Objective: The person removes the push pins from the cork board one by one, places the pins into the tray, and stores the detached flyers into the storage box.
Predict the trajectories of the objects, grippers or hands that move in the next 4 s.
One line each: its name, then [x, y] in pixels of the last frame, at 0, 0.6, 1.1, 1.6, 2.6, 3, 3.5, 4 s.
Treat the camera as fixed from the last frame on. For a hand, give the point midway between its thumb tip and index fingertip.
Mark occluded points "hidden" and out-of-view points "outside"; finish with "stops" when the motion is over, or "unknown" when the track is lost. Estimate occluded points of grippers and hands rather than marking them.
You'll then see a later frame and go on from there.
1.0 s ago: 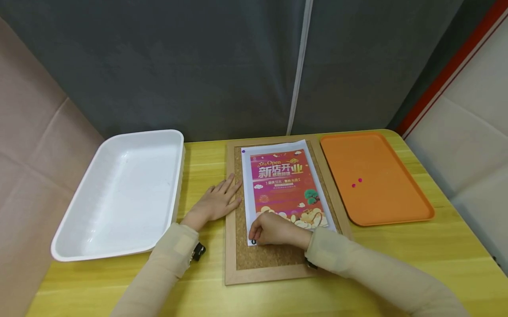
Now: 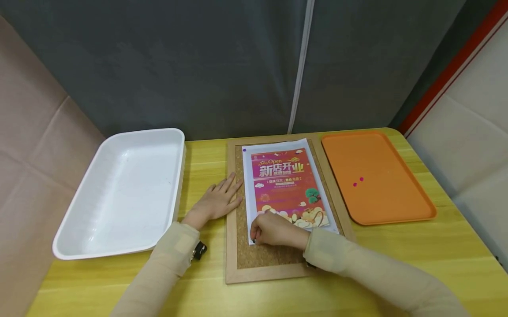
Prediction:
right hand: [254, 245] [253, 246] [253, 246] [253, 246] [252, 247] [252, 247] [253, 246] [256, 218]

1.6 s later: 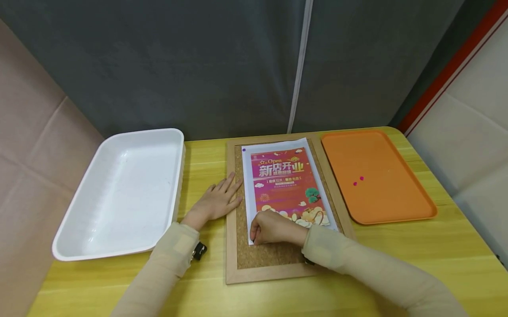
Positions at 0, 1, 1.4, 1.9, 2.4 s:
right hand: [253, 246] [252, 247] [252, 247] [253, 246] [255, 218]

